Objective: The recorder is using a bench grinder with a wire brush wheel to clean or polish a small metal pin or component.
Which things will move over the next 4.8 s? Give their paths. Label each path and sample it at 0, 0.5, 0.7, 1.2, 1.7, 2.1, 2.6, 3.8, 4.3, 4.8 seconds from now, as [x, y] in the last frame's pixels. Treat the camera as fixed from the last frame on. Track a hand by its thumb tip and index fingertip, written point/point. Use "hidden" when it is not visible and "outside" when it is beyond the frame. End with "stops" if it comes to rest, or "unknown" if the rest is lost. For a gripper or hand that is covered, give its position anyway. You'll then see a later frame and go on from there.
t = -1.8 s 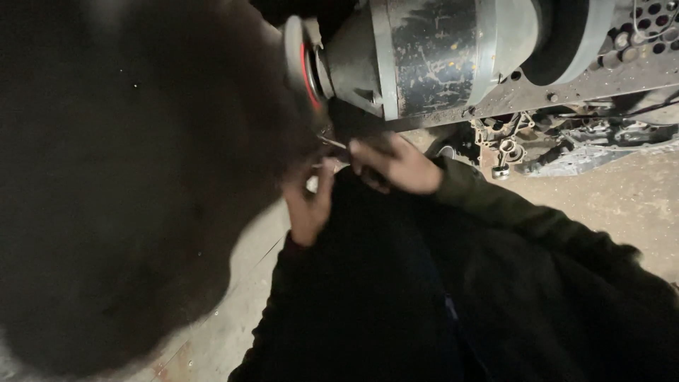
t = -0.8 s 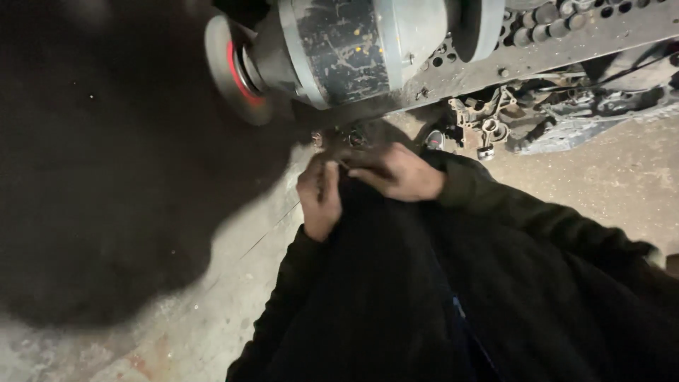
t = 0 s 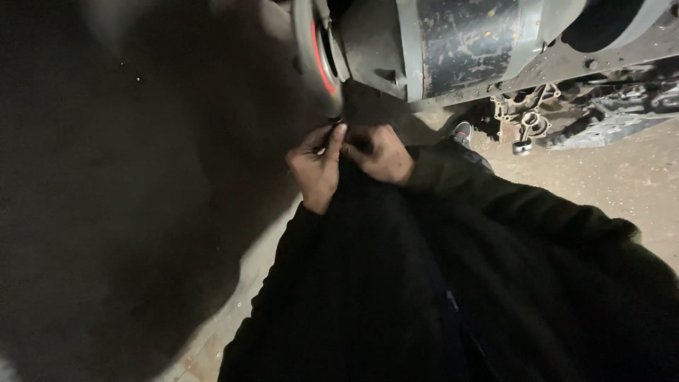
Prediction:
small metal engine valve: [341, 125] [557, 135] outside outside outside hidden hidden hidden hidden hidden
left hand: [337, 128]/[335, 125] [502, 164]/[495, 151] [586, 162]/[575, 153] [627, 133]/[593, 155] [654, 114]/[611, 135] outside/[634, 130] [629, 141]/[597, 146] [343, 150]/[345, 143] [329, 137]/[329, 132] [329, 138]/[329, 132]
right hand: [343, 148]/[344, 139] [538, 151]/[547, 142] outside outside outside outside outside [349, 163]/[349, 151] [336, 154]/[335, 142] [333, 154]/[335, 149]

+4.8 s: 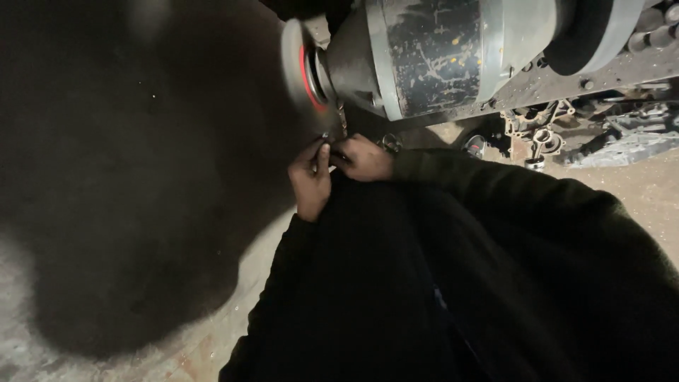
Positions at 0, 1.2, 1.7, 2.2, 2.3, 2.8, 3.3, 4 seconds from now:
right hand: [332, 163]/[335, 158] [329, 158]/[325, 148] [329, 157]/[327, 150] [328, 156]/[326, 149] [328, 157]/[330, 153] [328, 158]/[328, 150] [329, 158]/[325, 149] [328, 158]/[322, 148]

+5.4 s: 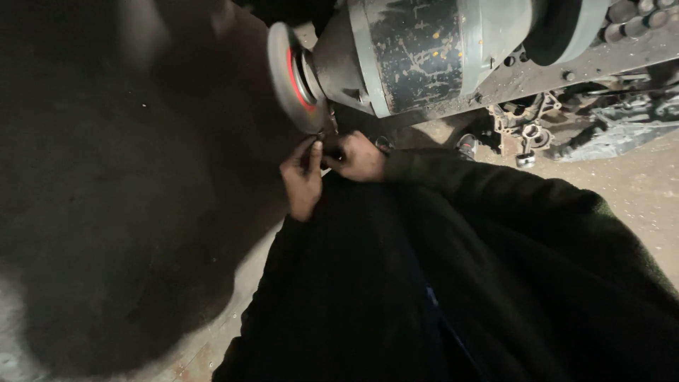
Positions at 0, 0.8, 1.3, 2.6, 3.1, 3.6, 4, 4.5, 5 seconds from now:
small metal engine valve: [321, 137] [334, 135] stops
left hand: [318, 147]/[320, 141] [329, 159]/[313, 137] [321, 157]/[314, 139] [320, 150]/[317, 145] [322, 153]/[318, 146] [316, 149]/[313, 144] [320, 151]/[313, 144] [323, 152]/[314, 142] [315, 150]/[310, 143]
right hand: [323, 161]/[319, 152] [344, 145]/[345, 136] [342, 136]/[348, 154] [355, 122]/[348, 151] [354, 122]/[350, 149] [351, 123]/[347, 151] [353, 122]/[348, 146] [351, 123]/[346, 149] [350, 124]/[344, 143]

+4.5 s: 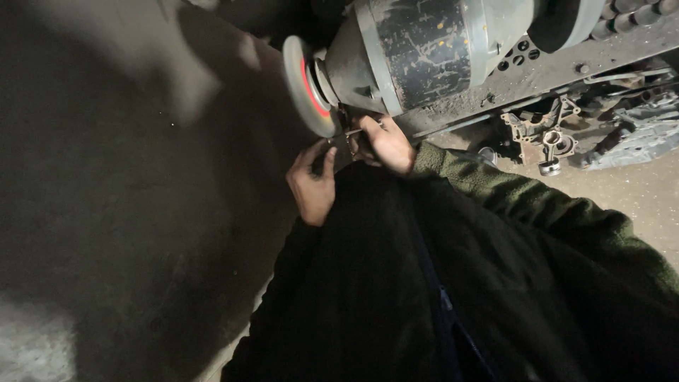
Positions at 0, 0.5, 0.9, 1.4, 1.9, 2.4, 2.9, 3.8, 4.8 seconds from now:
small metal engine valve: [345, 135] [341, 136] [341, 137] [338, 138] stops
left hand: [333, 149]/[325, 140] [325, 147]/[321, 141] [327, 150]/[320, 142] [322, 149]/[318, 144] [323, 151]/[319, 146] [326, 152]/[317, 145] [316, 147]/[310, 143] stops
right hand: [359, 121]/[356, 146] [358, 122]/[353, 140] [356, 122]/[354, 144] [353, 126]/[352, 150] [353, 127]/[354, 152] [350, 127]/[350, 153] [348, 151]/[349, 159] [352, 133]/[357, 159] [356, 129]/[352, 153]

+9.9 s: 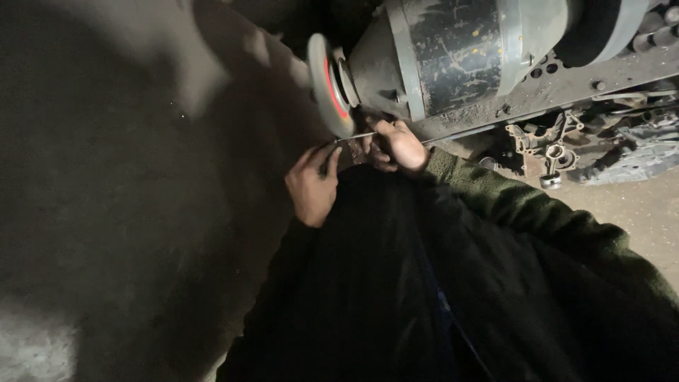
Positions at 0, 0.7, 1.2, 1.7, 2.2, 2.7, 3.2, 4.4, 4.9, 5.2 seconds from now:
small metal engine valve: [355, 137] [356, 137] [354, 141] [347, 141] [345, 140] [349, 138] [345, 141] stops
left hand: [339, 150]/[331, 144] [335, 147]/[330, 141] [339, 148]/[334, 142] [330, 147]/[328, 141] [341, 154]/[332, 143] [341, 151]/[331, 142] [333, 147]/[327, 142] [334, 144]/[327, 140] [325, 144]/[316, 138] [328, 148]/[319, 141]
right hand: [375, 120]/[370, 146] [373, 115]/[373, 149] [369, 134]/[373, 160] [361, 152]/[364, 142] [359, 139]/[361, 154] [364, 126]/[364, 146] [360, 147]/[363, 161] [366, 133]/[362, 150] [359, 134]/[354, 150] [364, 126]/[359, 149]

